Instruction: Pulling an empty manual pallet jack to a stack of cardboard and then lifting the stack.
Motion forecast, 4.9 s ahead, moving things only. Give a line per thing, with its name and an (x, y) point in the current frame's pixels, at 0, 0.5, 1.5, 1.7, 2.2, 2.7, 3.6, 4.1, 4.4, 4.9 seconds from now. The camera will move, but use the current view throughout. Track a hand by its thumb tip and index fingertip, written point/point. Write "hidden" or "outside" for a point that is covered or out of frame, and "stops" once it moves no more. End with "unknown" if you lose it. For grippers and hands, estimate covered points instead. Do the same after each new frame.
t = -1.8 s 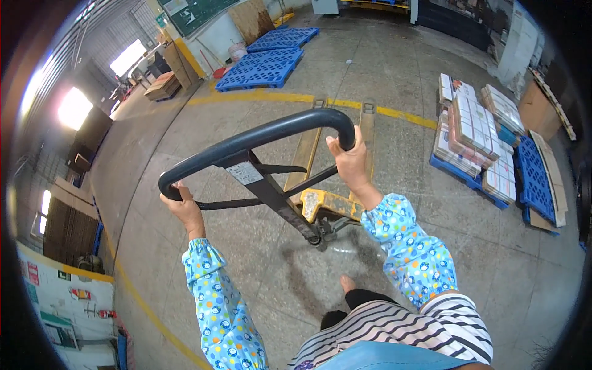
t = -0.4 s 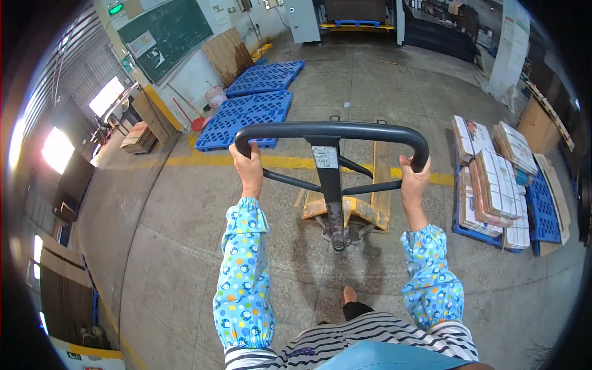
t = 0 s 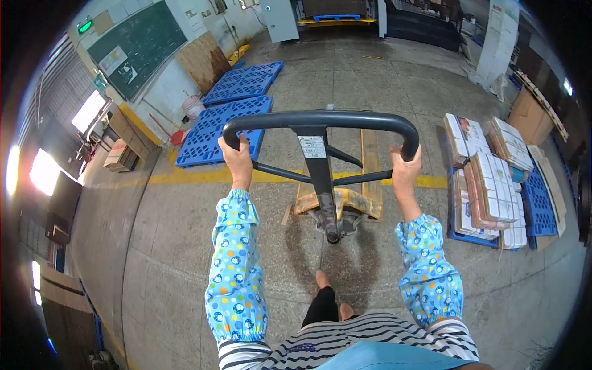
yellow manual pallet jack with black handle: (327, 183) (323, 180) (317, 183) (319, 184) (325, 183) (320, 184) (323, 234) (348, 204) stops
left hand: (243, 135)/(234, 137) (239, 136)/(228, 138) (223, 148)/(210, 150) (222, 150)/(206, 150) (231, 156)/(211, 153) (208, 164)/(189, 163) (231, 195)/(207, 183) (341, 123)/(331, 105) (349, 118)/(335, 107) (355, 121)/(341, 102)
right hand: (394, 148)/(403, 147) (403, 149)/(412, 143) (403, 139)/(414, 135) (410, 137)/(420, 133) (424, 136)/(434, 129) (422, 137)/(434, 129) (478, 180)/(496, 173) (344, 67)/(354, 59) (339, 84)/(349, 83) (344, 81)/(354, 81)

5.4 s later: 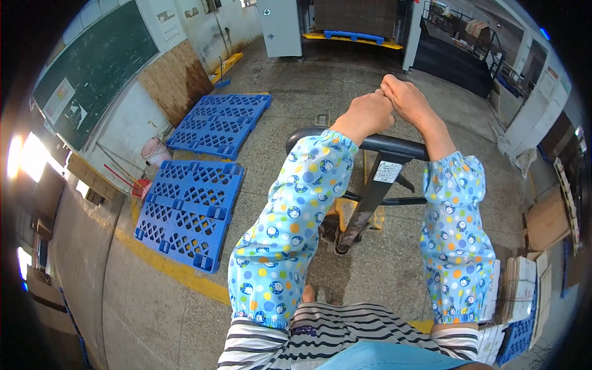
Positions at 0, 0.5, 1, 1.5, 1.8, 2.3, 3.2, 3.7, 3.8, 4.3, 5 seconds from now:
left hand: (390, 120)/(382, 107) (388, 124)/(379, 118) (390, 124)/(381, 119) (391, 124)/(383, 120) (391, 124)/(384, 120) stops
right hand: (384, 85)/(390, 88) (383, 93)/(388, 96) (383, 95)/(388, 99) (384, 96)/(390, 101) (384, 96)/(391, 101) (384, 96)/(392, 102) (386, 95)/(394, 102) stops

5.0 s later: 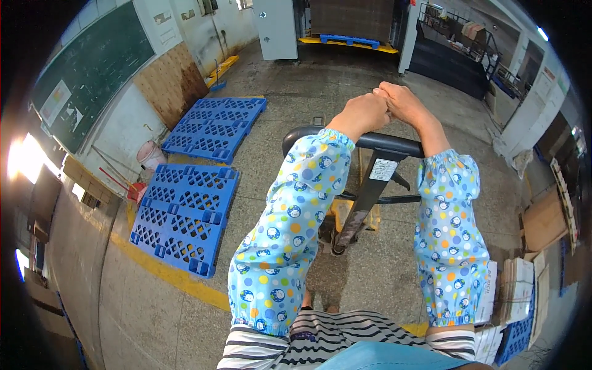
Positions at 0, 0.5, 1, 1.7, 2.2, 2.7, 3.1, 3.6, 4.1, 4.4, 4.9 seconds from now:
left hand: (386, 119)/(376, 114) (387, 120)/(378, 114) (385, 119)/(378, 115) (384, 116)/(378, 113) (384, 116)/(377, 113) (386, 114)/(378, 111) (389, 112)/(383, 109) (394, 113)/(384, 108) stops

